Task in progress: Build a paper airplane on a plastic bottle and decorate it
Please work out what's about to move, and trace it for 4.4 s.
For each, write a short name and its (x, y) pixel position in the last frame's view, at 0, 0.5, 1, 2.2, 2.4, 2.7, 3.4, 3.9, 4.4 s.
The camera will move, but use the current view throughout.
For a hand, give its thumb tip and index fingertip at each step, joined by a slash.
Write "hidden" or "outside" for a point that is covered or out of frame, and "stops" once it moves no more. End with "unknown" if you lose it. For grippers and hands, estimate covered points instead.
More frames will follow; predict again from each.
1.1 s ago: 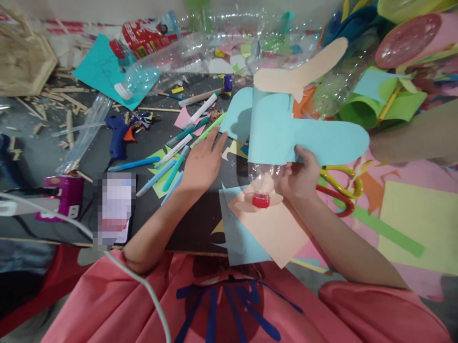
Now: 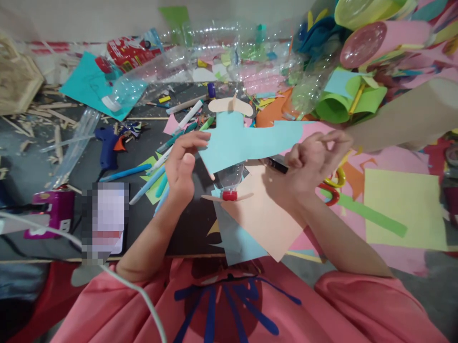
light blue paper wing: (228, 150) (276, 173) (286, 150) (269, 153) stops
dark blue hot glue gun: (108, 139) (108, 139) (108, 136) (183, 146) (186, 147) (188, 153) stops
left hand: (192, 154)/(204, 146) (239, 189)/(249, 176) (125, 146)/(108, 136) (196, 164)/(180, 147) (199, 166)/(184, 153) (195, 169)/(185, 157) (195, 171)/(186, 162) stops

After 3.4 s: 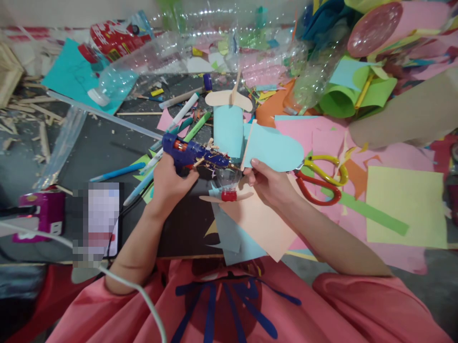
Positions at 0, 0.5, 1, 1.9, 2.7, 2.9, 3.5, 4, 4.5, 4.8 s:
light blue paper wing: (273, 150) (272, 149) (270, 149) (268, 151) (265, 156) (265, 156) (264, 158) (262, 160) stops
dark blue hot glue gun: (188, 152) (188, 153) (186, 151) (182, 150) (179, 148) (177, 147) (173, 144) (170, 143) (166, 141) (165, 141)
left hand: (191, 169)/(182, 160) (191, 169)/(181, 161) (189, 167)/(180, 160) (187, 165)/(178, 156) (183, 163)/(174, 152) (182, 163)/(174, 150) (181, 160)/(170, 146) (180, 158)/(168, 143) (176, 157)/(164, 140) (176, 156)/(163, 139)
right hand: (249, 159)/(248, 170) (247, 161)/(248, 170) (247, 163)/(246, 172) (243, 166)/(248, 183) (241, 169)/(246, 185) (240, 170)/(245, 185) (240, 173)/(245, 189) (239, 177)/(246, 193) (238, 178)/(245, 195) (237, 179)/(247, 198)

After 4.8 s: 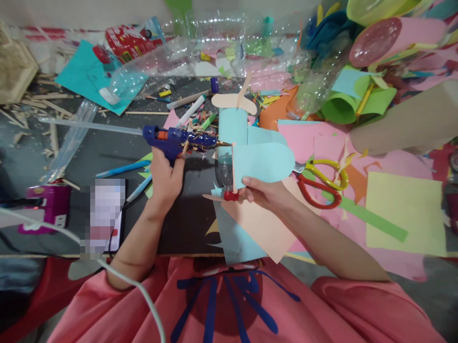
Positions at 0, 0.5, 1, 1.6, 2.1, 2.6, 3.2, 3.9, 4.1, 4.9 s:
plastic bottle airplane with blue paper body: (232, 136) (232, 136) (232, 136) (232, 136) (232, 136) (230, 136) (227, 137) (238, 151) stops
light blue paper wing: (263, 163) (263, 163) (269, 160) (245, 183) (166, 125) (163, 135) (175, 138) (185, 149) (190, 150) (192, 153)
dark blue hot glue gun: (171, 140) (170, 140) (116, 120) (108, 134) stops
left hand: (181, 155)/(169, 138) (181, 156)/(166, 136) (151, 140)/(119, 134) (227, 178)/(223, 174) (176, 130)/(166, 136) (171, 137)/(166, 142) (177, 140)/(168, 145) (194, 153)/(187, 156) (195, 155)/(186, 159) (202, 160)/(198, 161)
right hand: (240, 178)/(249, 198) (239, 179)/(250, 198) (243, 178)/(255, 194) (245, 211)/(234, 195) (249, 163)/(259, 185) unknown

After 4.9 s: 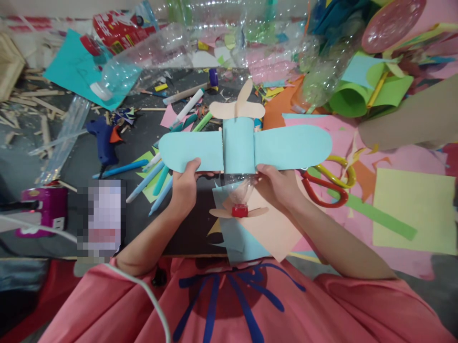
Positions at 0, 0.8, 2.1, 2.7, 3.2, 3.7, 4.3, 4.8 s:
plastic bottle airplane with blue paper body: (239, 150) (239, 149) (236, 150) (233, 153) (232, 153) (230, 156) stops
light blue paper wing: (191, 152) (193, 152) (187, 154) (184, 156) stops
left hand: (201, 159)/(197, 160) (202, 159)/(195, 159) (207, 158)/(202, 163) (215, 164)/(203, 165) (220, 166)/(207, 172) unknown
right hand: (256, 167)/(259, 177) (256, 167)/(258, 177) (253, 168)/(257, 177) (250, 167)/(253, 175) (248, 165)/(250, 179) (245, 168)/(248, 177) stops

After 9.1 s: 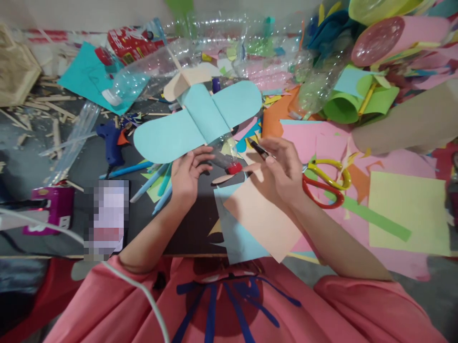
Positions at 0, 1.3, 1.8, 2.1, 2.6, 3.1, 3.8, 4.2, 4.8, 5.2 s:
small peach paper piece: hidden hidden hidden hidden (242, 174) (211, 148) (234, 174) stops
left hand: (195, 149)/(205, 154) (211, 163)/(219, 160) (211, 163)/(218, 161) (210, 162)/(219, 160) (242, 200)/(243, 169) (209, 161)/(207, 163) (230, 178)/(229, 167) (225, 173)/(230, 172) stops
right hand: (268, 159)/(263, 146) (252, 166)/(246, 163) (250, 168)/(246, 154) (257, 162)/(250, 152) (256, 181)/(250, 178) (261, 169)/(262, 156) (238, 181)/(241, 162) (241, 177)/(242, 164) stops

